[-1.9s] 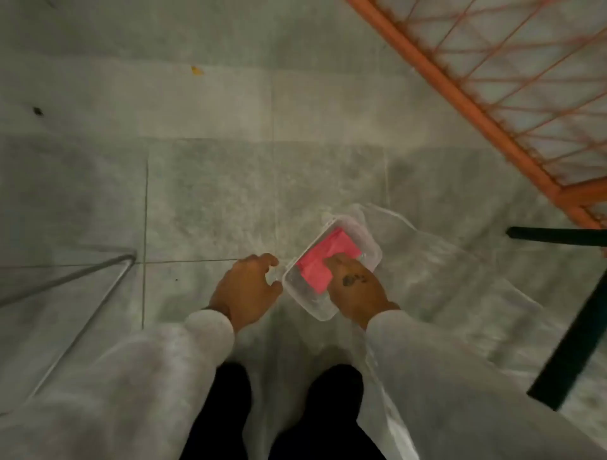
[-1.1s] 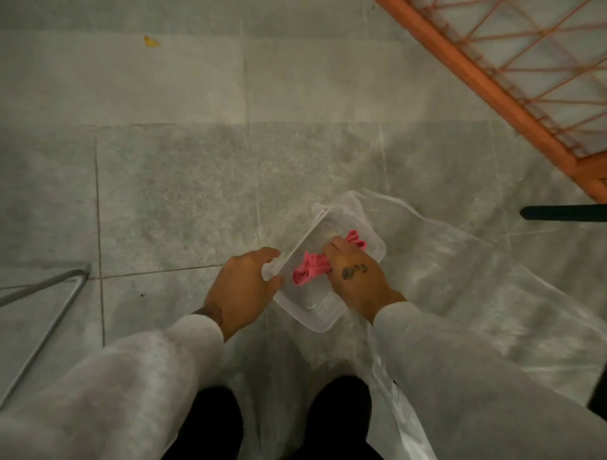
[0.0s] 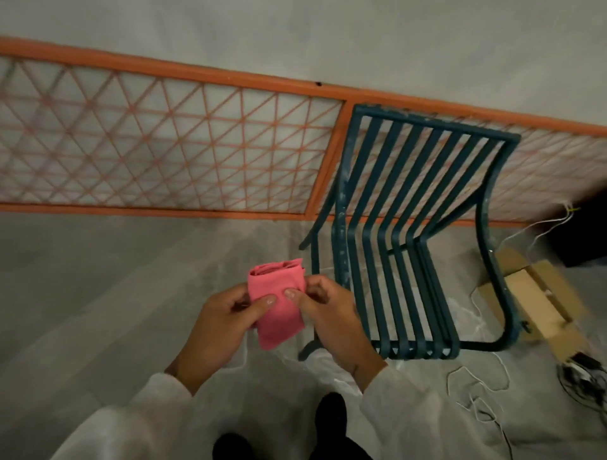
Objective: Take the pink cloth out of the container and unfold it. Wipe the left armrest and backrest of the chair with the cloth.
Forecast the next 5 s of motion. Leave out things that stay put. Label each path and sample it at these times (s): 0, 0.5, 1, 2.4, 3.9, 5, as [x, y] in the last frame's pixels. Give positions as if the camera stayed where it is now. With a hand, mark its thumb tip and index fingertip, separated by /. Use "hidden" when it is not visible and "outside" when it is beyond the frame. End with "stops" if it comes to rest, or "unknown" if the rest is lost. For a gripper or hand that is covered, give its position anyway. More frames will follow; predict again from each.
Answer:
pink cloth: [278, 302] [358, 361] [380, 350] [354, 325] [357, 316] [363, 311]
left hand: [271, 300]/[276, 284] [353, 355]/[355, 337] [349, 349]/[351, 331] [336, 330]/[348, 315] [334, 315]/[346, 300] [338, 316]/[345, 297]
right hand: [288, 291]/[291, 287] [355, 353]/[354, 337] [372, 351]/[372, 327] [354, 332]/[348, 316] [353, 315]/[358, 294] [363, 302]/[361, 293]

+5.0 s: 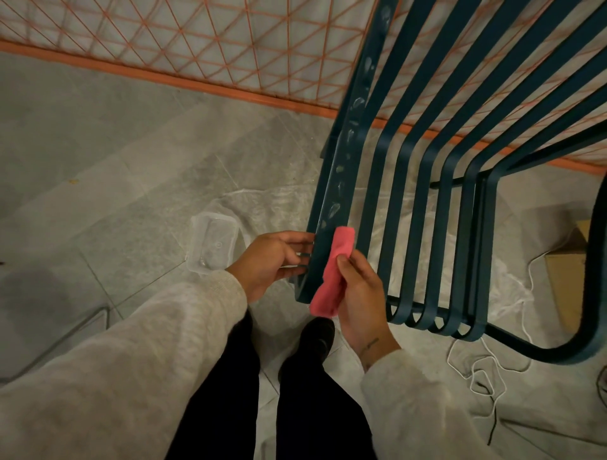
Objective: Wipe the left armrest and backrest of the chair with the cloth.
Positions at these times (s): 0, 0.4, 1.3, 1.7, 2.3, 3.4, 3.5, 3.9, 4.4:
pink cloth: [334, 270] [336, 209] [337, 247] [327, 208] [312, 250] [327, 278] [333, 262] [341, 185] [353, 200]
left hand: [295, 267]/[318, 241] [294, 267]/[316, 242] [294, 267]/[316, 243] [296, 269]/[313, 253] [285, 285]/[307, 266] [292, 253]/[311, 229] [295, 241]/[316, 217] [310, 206]/[334, 181] [321, 190]/[341, 172]
right hand: [340, 256]/[338, 242] [339, 214]/[337, 188] [338, 245]/[332, 221] [318, 228]/[311, 214] [319, 269]/[297, 249] [329, 264]/[330, 243] [339, 244]/[347, 221] [342, 191]/[340, 172] [353, 179]/[353, 169]

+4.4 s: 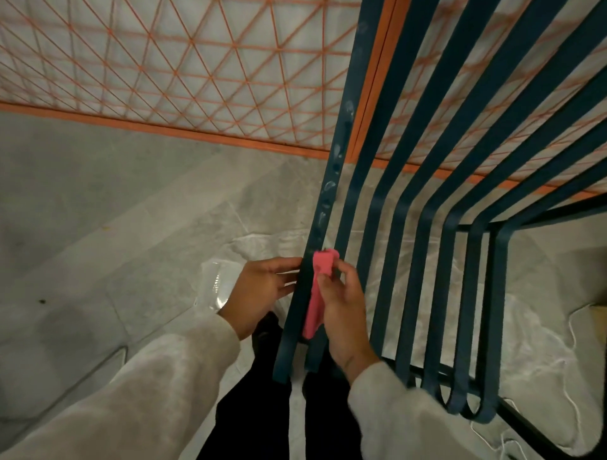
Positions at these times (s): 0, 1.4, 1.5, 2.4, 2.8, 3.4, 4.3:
pink cloth: [319, 289] [317, 207] [303, 251] [287, 272] [296, 253] [312, 269] [327, 187]
left hand: [286, 280]/[308, 260] [280, 289]/[300, 271] [281, 292]/[302, 275] [268, 317]/[290, 302] [271, 312]/[293, 298] [290, 271]/[302, 261] [295, 194]/[315, 203]
right hand: [318, 269]/[322, 255] [320, 225]/[310, 203] [302, 272]/[291, 248] [283, 278]/[290, 276] [309, 278]/[287, 262] [315, 278]/[304, 258] [329, 198]/[321, 177]

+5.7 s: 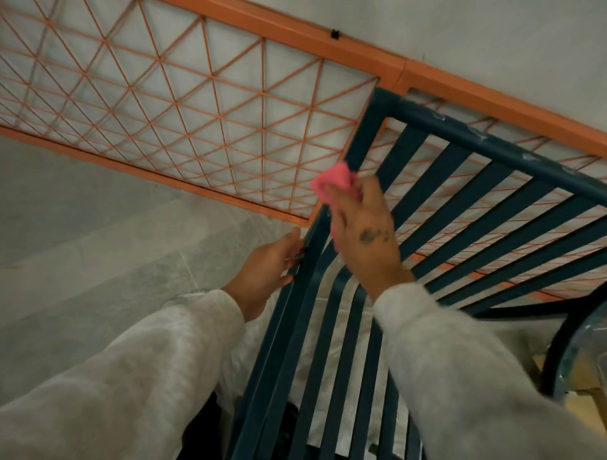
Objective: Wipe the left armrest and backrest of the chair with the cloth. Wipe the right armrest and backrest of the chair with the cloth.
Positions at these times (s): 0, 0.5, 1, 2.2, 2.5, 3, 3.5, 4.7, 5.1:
pink cloth: [333, 188] [359, 142] [319, 242] [396, 75] [374, 126] [336, 281] [254, 325] [286, 251] [495, 109]
left hand: [298, 228]/[311, 243] [289, 238]/[302, 254] [288, 243]/[302, 259] [285, 251]/[300, 275] [287, 252]/[301, 274] [263, 274]/[285, 306] [228, 345]/[254, 390] [219, 194]/[240, 234] [373, 69]/[379, 47]
right hand: [314, 203]/[326, 178] [356, 144]/[369, 125] [318, 253]/[314, 230] [390, 95]/[395, 57] [352, 134]/[351, 132] [273, 287]/[279, 272] [261, 338]/[258, 337] [310, 266]/[279, 229] [518, 107]/[517, 54]

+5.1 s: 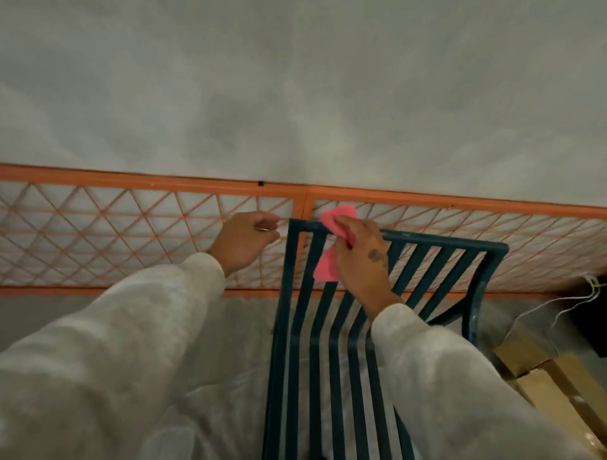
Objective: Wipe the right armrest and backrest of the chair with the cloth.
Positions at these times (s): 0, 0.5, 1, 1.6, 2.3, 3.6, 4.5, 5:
pink cloth: [335, 237] [317, 220] [361, 217] [392, 231] [469, 240] [474, 331] [487, 277] [481, 287]
left hand: [278, 234]/[279, 218] [301, 232]/[298, 216] [299, 229]/[296, 216] [322, 222]/[322, 208] [416, 236]/[416, 234] [482, 247]/[476, 239] stops
right hand: [343, 236]/[335, 214] [316, 238]/[313, 210] [360, 231]/[356, 211] [397, 248]/[395, 223] [475, 257]/[477, 224] [474, 316]/[476, 316] [491, 271]/[505, 264] [476, 306]/[483, 284]

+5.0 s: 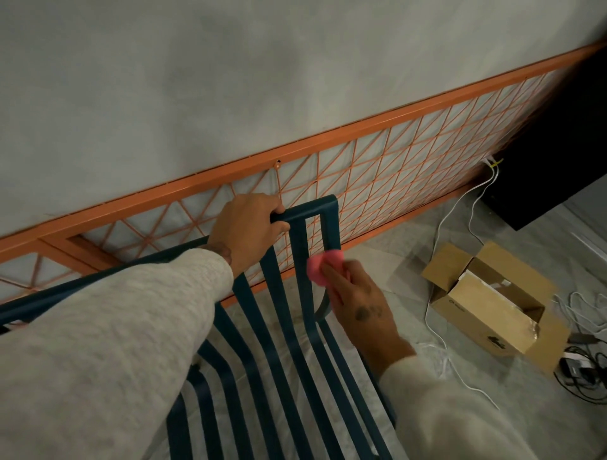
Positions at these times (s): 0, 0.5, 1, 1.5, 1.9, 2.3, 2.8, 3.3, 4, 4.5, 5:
pink cloth: [324, 268] [333, 306] [330, 292] [429, 422] outside outside [428, 269] [351, 236] [355, 288] [352, 284] [393, 401]
left hand: [291, 221]/[284, 207] [289, 220]/[283, 208] [274, 252]/[280, 211] [277, 452]/[283, 393] outside outside [367, 307]/[357, 281] [341, 261]/[326, 229] [334, 288]/[326, 250] [350, 371]/[341, 345] [394, 445]/[391, 424]
right hand: [326, 296]/[324, 265] [340, 330]/[333, 304] [339, 310]/[332, 280] [428, 411]/[420, 371] outside outside [439, 245]/[428, 242] [350, 219]/[339, 196] [351, 270]/[341, 261] [369, 297]/[349, 277] [405, 405]/[381, 398]

